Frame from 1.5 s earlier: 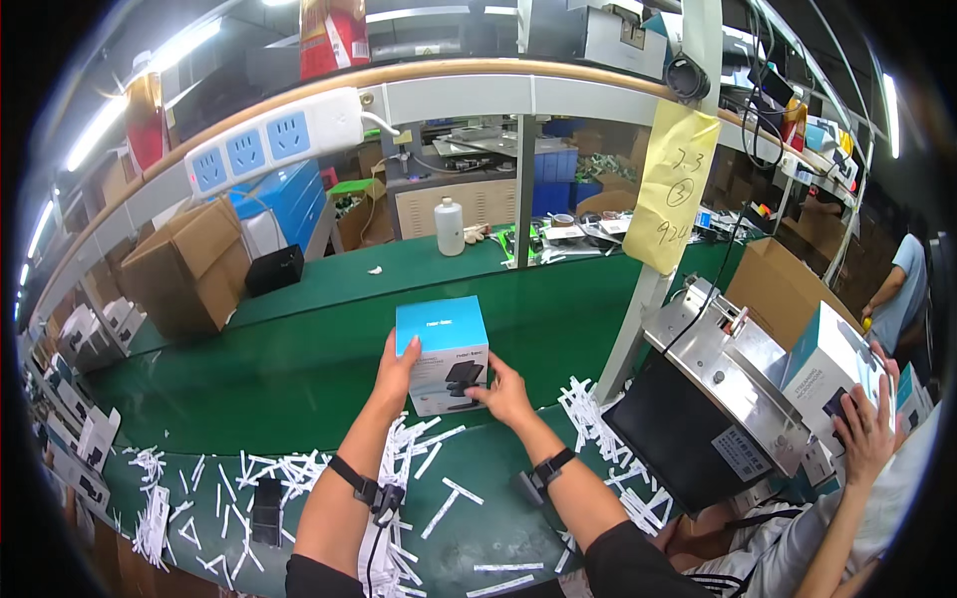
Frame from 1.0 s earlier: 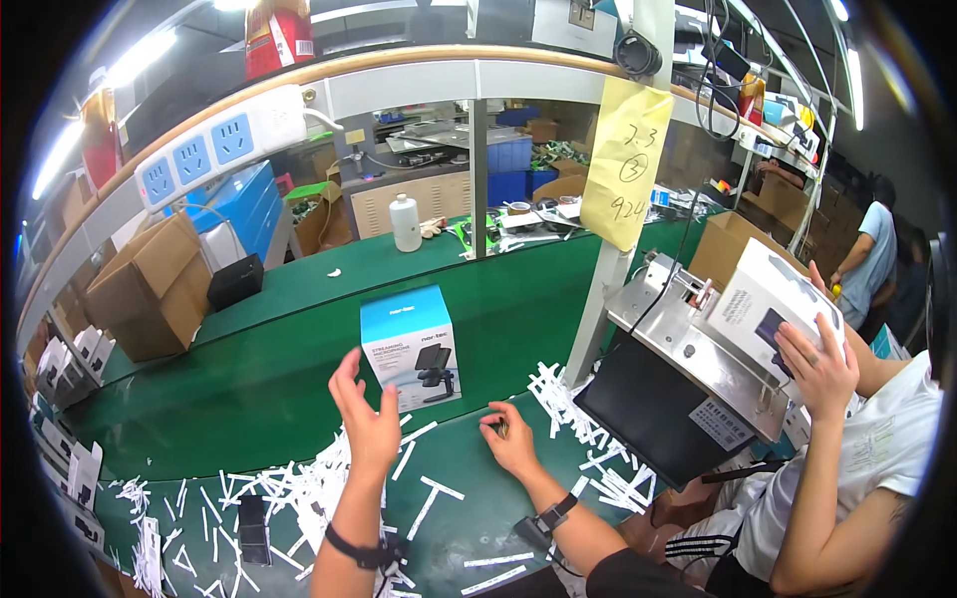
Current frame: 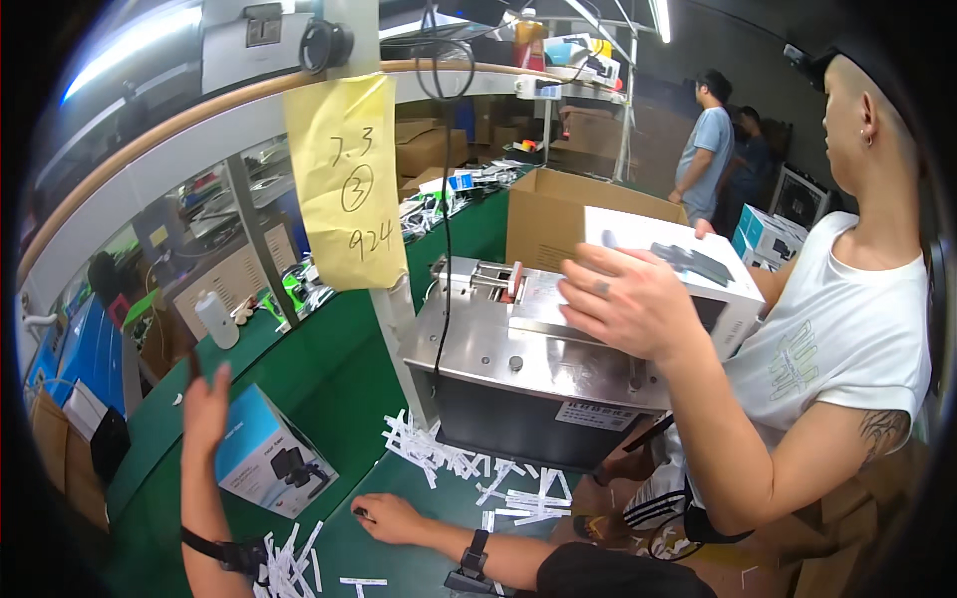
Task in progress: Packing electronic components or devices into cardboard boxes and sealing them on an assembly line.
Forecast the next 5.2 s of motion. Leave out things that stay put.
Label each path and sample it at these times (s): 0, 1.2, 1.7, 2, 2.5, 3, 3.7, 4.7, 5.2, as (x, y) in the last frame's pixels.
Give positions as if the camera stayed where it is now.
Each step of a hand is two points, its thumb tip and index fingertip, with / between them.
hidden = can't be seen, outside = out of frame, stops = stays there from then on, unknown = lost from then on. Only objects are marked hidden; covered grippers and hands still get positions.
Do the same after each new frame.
small yellow utility knife: (363, 514) (371, 509) (371, 514) (365, 524) (361, 527) (361, 530) (353, 533) hidden hidden
left hand: (230, 372)/(212, 380) (395, 545)/(393, 540) (432, 557)/(430, 542) (430, 560)/(425, 547) (420, 564)/(416, 551) (420, 565)/(416, 550) (411, 567)/(409, 551) (409, 565)/(401, 550) unknown
right hand: (360, 516)/(355, 507) (371, 504)/(370, 495) (374, 512)/(371, 503) (368, 517)/(364, 507) (358, 524)/(355, 513) (358, 532)/(358, 518) (354, 538)/(350, 518) (366, 542)/(365, 524) (354, 542)/(362, 529)

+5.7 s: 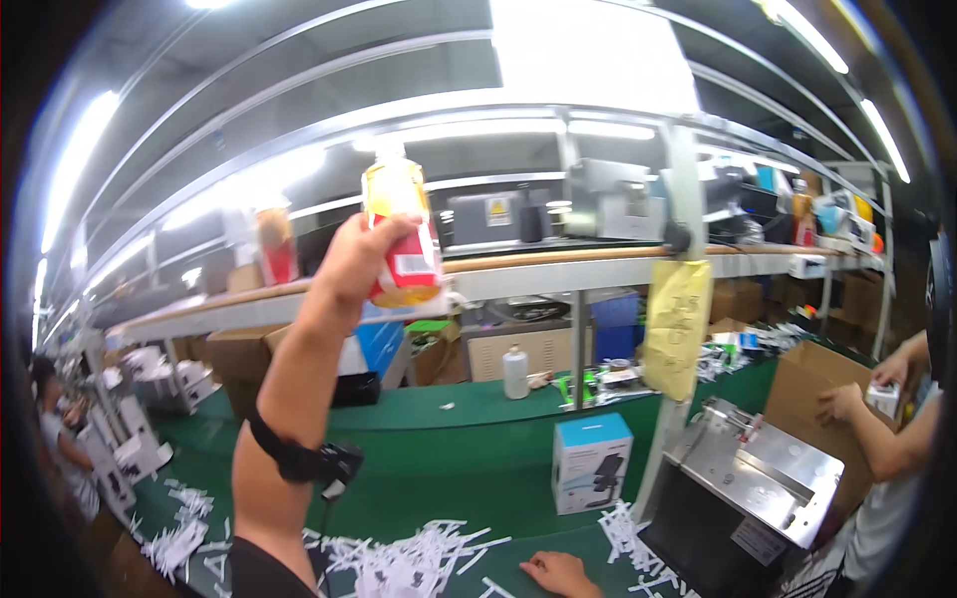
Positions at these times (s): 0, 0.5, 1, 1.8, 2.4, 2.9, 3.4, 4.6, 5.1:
iced tea bottle with red and yellow label: (399, 229) (317, 308) (387, 196) (435, 204) stops
iced tea bottle with red and yellow label: (277, 244) (277, 244) (277, 244) (279, 238) (237, 278) outside hidden hidden outside
white bottle cap: hidden (248, 201) (248, 201) (275, 191) (232, 213) (500, 593) hidden hidden outside
left hand: (409, 222)/(405, 225) (325, 345)/(304, 291) (402, 206)/(380, 198) (302, 247)/(262, 235) (245, 263)/(256, 266) outside/(469, 587) outside outside outside
right hand: (523, 565)/(534, 565) (531, 565)/(542, 563) (532, 562)/(543, 558) (531, 561)/(540, 559) (531, 561)/(541, 557) (496, 581)/(514, 570) outside outside outside

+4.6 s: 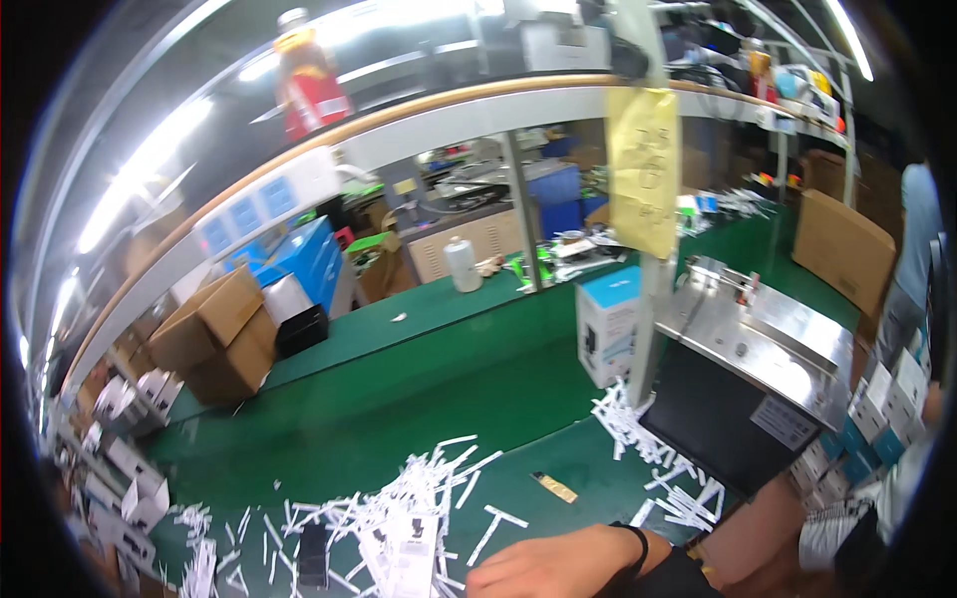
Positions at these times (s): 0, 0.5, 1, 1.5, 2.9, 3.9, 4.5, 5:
white bottle cap: hidden (499, 572) (438, 577) hidden hidden hidden hidden hidden
left hand: outside/(507, 586) outside outside unknown
right hand: outside (517, 570)/(490, 583) (475, 560)/(443, 566) (472, 563)/(447, 559) (477, 572)/(445, 564) (470, 577)/(446, 562) outside/(451, 577) outside/(416, 557)

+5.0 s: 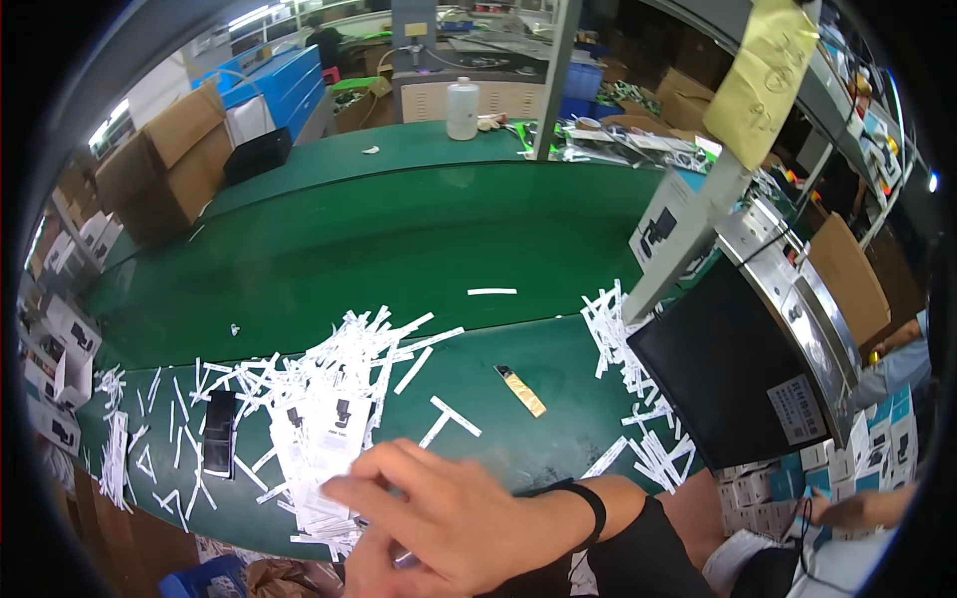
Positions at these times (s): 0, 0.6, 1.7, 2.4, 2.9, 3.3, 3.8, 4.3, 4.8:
iced tea bottle with red and yellow label: (401, 565) (341, 591) (422, 575) outside hidden hidden hidden hidden hidden
white bottle cap: hidden (383, 567) (647, 561) hidden hidden hidden hidden hidden hidden
stack of white instruction leaflets: (321, 456) (321, 456) (321, 456) (347, 437) (354, 441) (362, 449) (365, 453) (387, 461) (377, 418)
left hand: (456, 576)/(427, 521) (432, 578)/(347, 526) (414, 590)/(296, 551) (351, 473)/(304, 472) (362, 466)/(309, 455) (366, 472)/(309, 450) (362, 476)/(307, 449) (361, 483)/(360, 433) (344, 437)/(347, 390)
right hand: (364, 569)/(348, 481) (385, 584)/(352, 538) outside/(480, 465) unknown

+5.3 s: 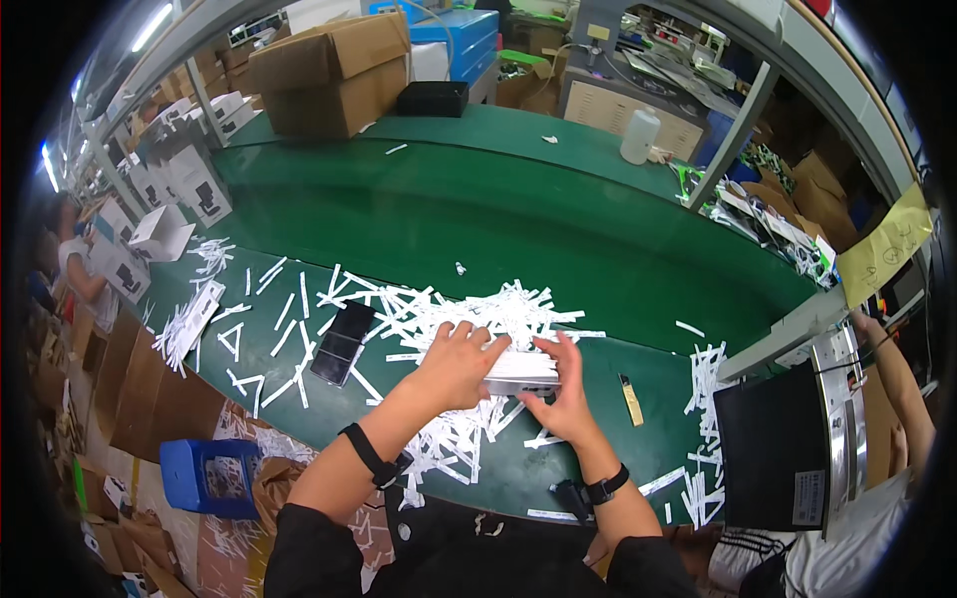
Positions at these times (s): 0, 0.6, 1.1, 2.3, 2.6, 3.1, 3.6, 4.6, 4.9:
stack of white instruction leaflets: (511, 374) (526, 366) (396, 318) (428, 408) (432, 402) (430, 421) (430, 409) (446, 423) (475, 393)
single white instruction leaflet: hidden hidden hidden (518, 323) (486, 343) hidden hidden hidden hidden
left hand: (484, 397)/(504, 344) (502, 374)/(514, 345) (422, 332)/(423, 291) (442, 405)/(437, 362) (446, 405)/(445, 362) (442, 413)/(460, 379) (420, 414)/(450, 376) (468, 437)/(411, 365) (487, 430)/(437, 350)
right hand: (520, 397)/(557, 333) (525, 379)/(553, 335) (522, 414)/(557, 288) (544, 353)/(549, 360) (534, 350)/(542, 359) (516, 415)/(509, 409) (587, 293)/(602, 248) (461, 437)/(452, 364) (481, 415)/(486, 377)

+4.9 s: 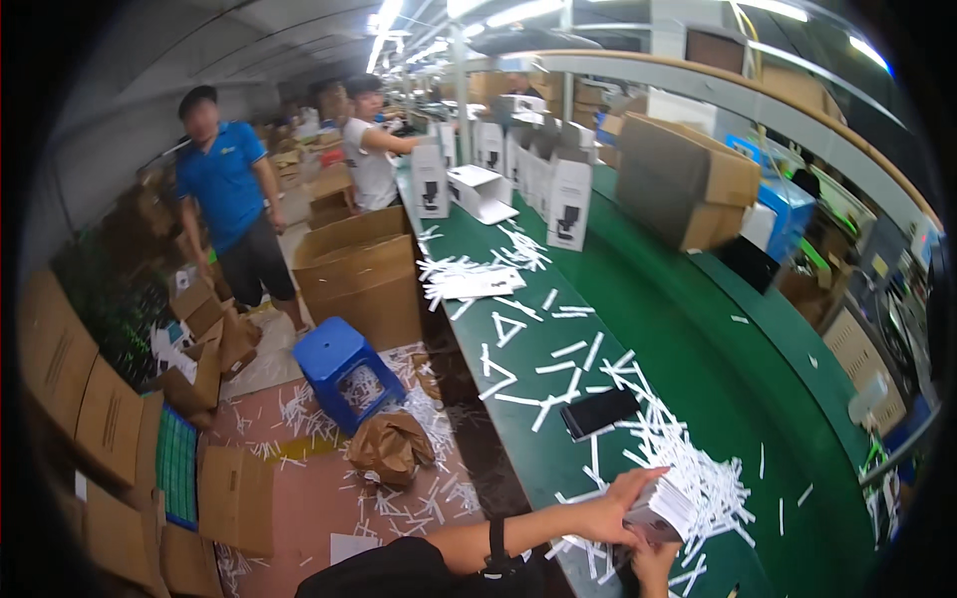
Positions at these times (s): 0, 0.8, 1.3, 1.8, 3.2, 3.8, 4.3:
stack of white instruction leaflets: (659, 513) (634, 470) (702, 481) (676, 451) hidden hidden (684, 543)
left hand: (636, 544)/(660, 465) (630, 519)/(641, 444) (685, 528)/(702, 448) (611, 503)/(629, 442) (661, 514)/(683, 464) (662, 539)/(686, 520) (660, 556)/(684, 541)
right hand: (630, 531)/(655, 508) (611, 496)/(635, 470) (656, 494)/(686, 471) (642, 485)/(671, 454) (722, 527)/(748, 515) (681, 538)/(722, 524) (673, 550)/(714, 540)

